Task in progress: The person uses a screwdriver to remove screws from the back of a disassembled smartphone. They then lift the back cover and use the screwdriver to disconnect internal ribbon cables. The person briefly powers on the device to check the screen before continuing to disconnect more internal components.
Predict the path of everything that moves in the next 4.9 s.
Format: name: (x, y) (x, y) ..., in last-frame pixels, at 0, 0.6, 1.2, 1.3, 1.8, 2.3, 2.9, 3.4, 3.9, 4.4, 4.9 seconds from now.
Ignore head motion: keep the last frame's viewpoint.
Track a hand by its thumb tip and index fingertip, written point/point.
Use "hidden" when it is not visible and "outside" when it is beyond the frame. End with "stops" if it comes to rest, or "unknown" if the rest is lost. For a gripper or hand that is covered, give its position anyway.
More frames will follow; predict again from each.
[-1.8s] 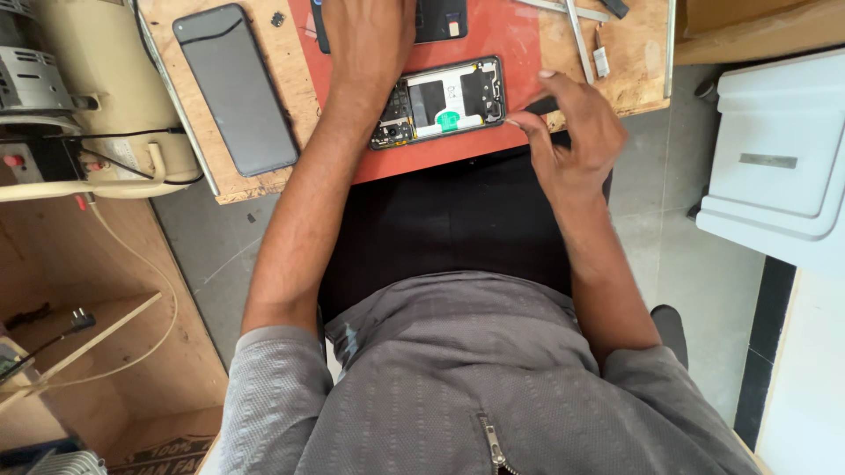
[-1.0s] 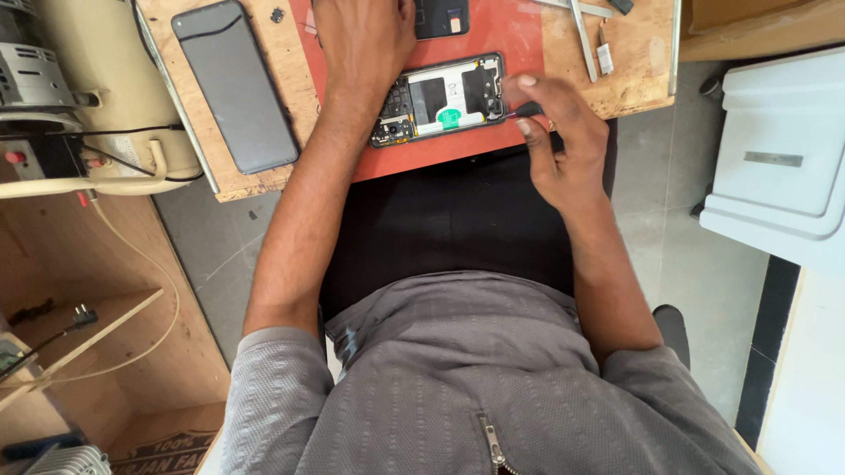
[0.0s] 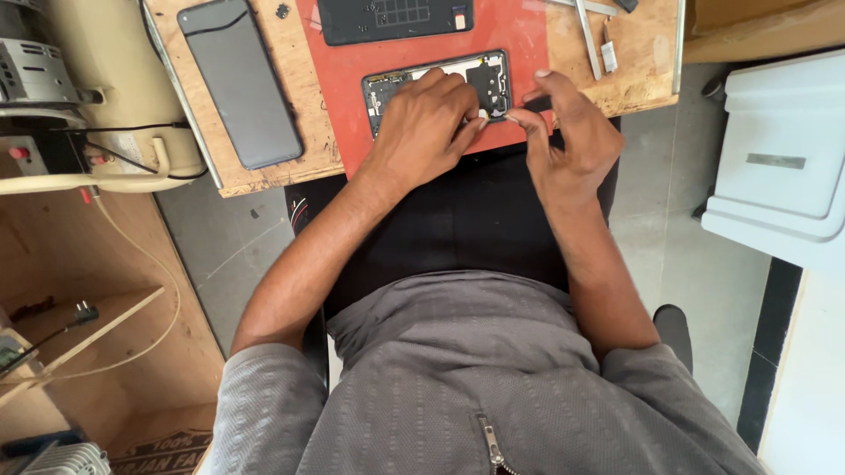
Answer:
black and purple screwdriver: (535, 106) (532, 103) (556, 107) (555, 107) (535, 110) (525, 110) (519, 109) (525, 106) (521, 104) (511, 112) (520, 102)
left hand: (479, 124)/(462, 120) (478, 124)/(464, 121) (492, 134)/(479, 124) (493, 134)/(479, 126) (468, 133)/(482, 121) (459, 134)/(483, 115) (466, 132)/(485, 114) unknown
right hand: (512, 101)/(543, 71) (521, 107)/(545, 67) (532, 110)/(599, 65) (529, 109)/(595, 63) (531, 111)/(556, 68) (531, 111)/(536, 69) (515, 108)/(525, 70) (507, 114)/(534, 70) (514, 106)/(524, 68) (508, 112)/(518, 77) (497, 114)/(525, 69)

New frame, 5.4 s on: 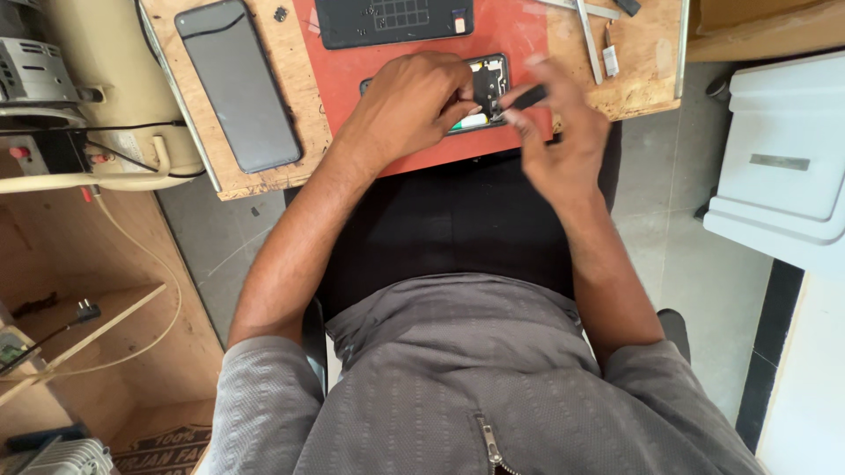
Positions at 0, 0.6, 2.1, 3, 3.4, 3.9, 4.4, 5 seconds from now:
opened smartphone without back cover: (437, 100) (434, 100) (437, 106) (433, 106) (436, 111) (409, 85) (420, 86) (399, 80)
black and purple screwdriver: (522, 100) (579, 59) (524, 67) (520, 68) (555, 25) (547, 35) stops
left hand: (470, 111)/(452, 101) (507, 95)/(486, 86) (378, 97)/(388, 68) (415, 159)/(425, 95) (416, 152)/(433, 100) (396, 104)/(404, 58) (404, 71)/(397, 60) (398, 35)/(376, 13)
right hand: (511, 105)/(539, 58) (544, 68)/(635, 9) (518, 67)/(537, 15) (511, 65)/(528, 21) (548, 45)/(569, 9) (441, 89)/(435, 54) (444, 90)/(442, 61) (433, 98)/(450, 56)

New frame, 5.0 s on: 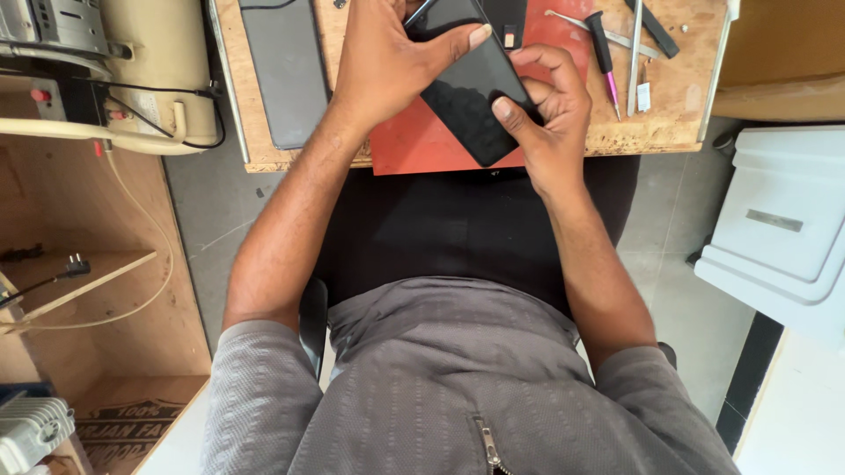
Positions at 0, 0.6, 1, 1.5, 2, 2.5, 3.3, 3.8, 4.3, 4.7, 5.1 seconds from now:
opened smartphone without back cover: (471, 77) (469, 83) (469, 85) (470, 85) (473, 87) (473, 87) (470, 90) (477, 88) (477, 95) (491, 102) (487, 107)
left hand: (480, 33)/(464, 8) (483, 39)/(466, 16) (488, 45)/(472, 16) (490, 40)/(475, 20) (490, 38)/(474, 20) (487, 39)/(474, 19) (493, 45)/(480, 21) (488, 52)/(472, 25) (467, 40)/(465, 30) (476, 65)/(470, 59) (467, 61)/(463, 47)
right hand: (495, 100)/(518, 64) (492, 111)/(519, 77) (493, 114)/(521, 75) (495, 113)/(523, 75) (538, 106)/(528, 63) (507, 115)/(532, 61) (506, 122)/(531, 86) (513, 119)/(545, 77) (517, 119)/(540, 68) (528, 117)/(537, 85) (556, 99)/(535, 79)

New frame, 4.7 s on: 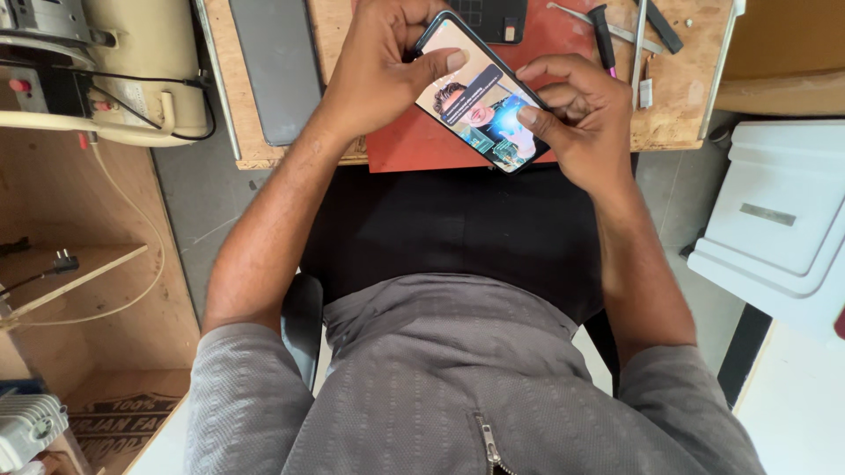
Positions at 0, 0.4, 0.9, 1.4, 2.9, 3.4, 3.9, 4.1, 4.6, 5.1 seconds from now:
black and purple screwdriver: (606, 50) (606, 50) (606, 50) (606, 50) (595, 39) (483, 7) (487, 22) (489, 24) (486, 25) (479, 32)
left hand: (465, 54)/(459, 47) (456, 50)/(452, 34) (453, 74)/(445, 62) (440, 136)/(446, 113) (417, 26)/(413, 27) (434, 59)/(416, 57) (454, 75)/(439, 68) (453, 76)/(439, 68) stops
right hand: (519, 107)/(528, 74) (548, 88)/(526, 68) (520, 117)/(522, 76) (520, 116)/(517, 107) (627, 23)/(621, 18) (484, 20)/outside (482, 44)/outside (484, 44)/outside (480, 47)/outside (483, 48)/outside

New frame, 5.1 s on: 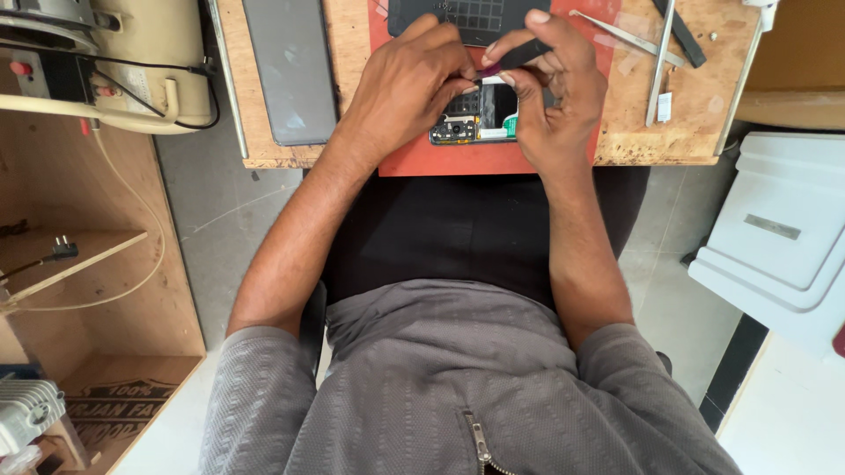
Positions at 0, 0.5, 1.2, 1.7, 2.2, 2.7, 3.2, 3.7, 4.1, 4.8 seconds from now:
black and purple screwdriver: (512, 58) (506, 57) (498, 64) (497, 66) (495, 64) (508, 56) (493, 69) (493, 64) (492, 61) (535, 71)
left hand: (472, 91)/(463, 76) (437, 88)/(472, 74) (431, 84)/(470, 73) (435, 83)/(470, 72) (409, 20)/outside (406, 29)/(414, 17) (413, 39)/(414, 37) (417, 17)/(418, 6) (441, 83)/(432, 77) (473, 105)/(463, 94)
right hand: (506, 61)/(536, 12) (507, 58)/(519, 16) (499, 63)/(499, 27) (498, 63)/(498, 28) (490, 67)/(505, 26) (484, 65)/(511, 11) (479, 70)/(491, 24) (475, 76)/(489, 25) (480, 66)/(494, 20) (507, 75)/(571, 23)

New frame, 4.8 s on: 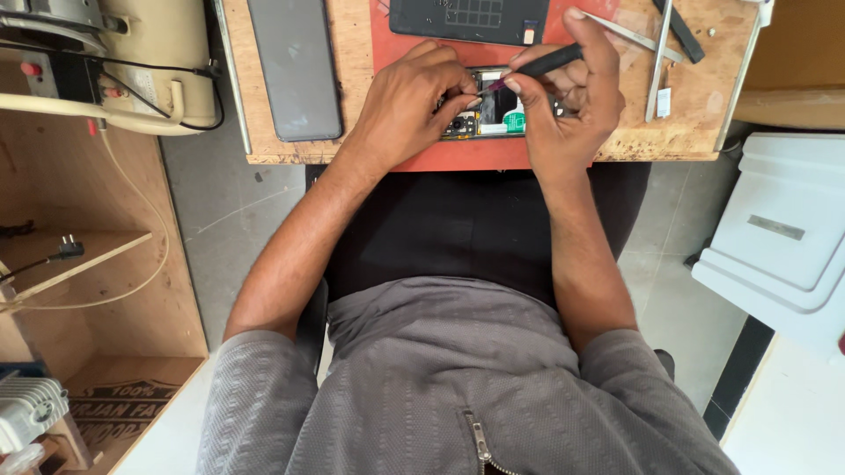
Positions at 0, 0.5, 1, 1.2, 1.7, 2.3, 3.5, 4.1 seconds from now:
black and purple screwdriver: (535, 69) (531, 73) (510, 83) (503, 86) (490, 92) (505, 80) (488, 92) (506, 79)
left hand: (473, 103)/(463, 93) (473, 102)/(464, 91) (448, 104)/(470, 93) (441, 106)/(474, 90) (438, 105)/(471, 88) (411, 20)/(411, 4) (422, 69)/(419, 69) (452, 112)/(441, 103)
right hand: (507, 73)/(571, 20) (511, 76)/(564, 24) (514, 82)/(519, 38) (510, 82)/(505, 43) (509, 92)/(489, 55) (486, 89)/(505, 39) (482, 92)/(484, 49) (489, 86)/(524, 35)

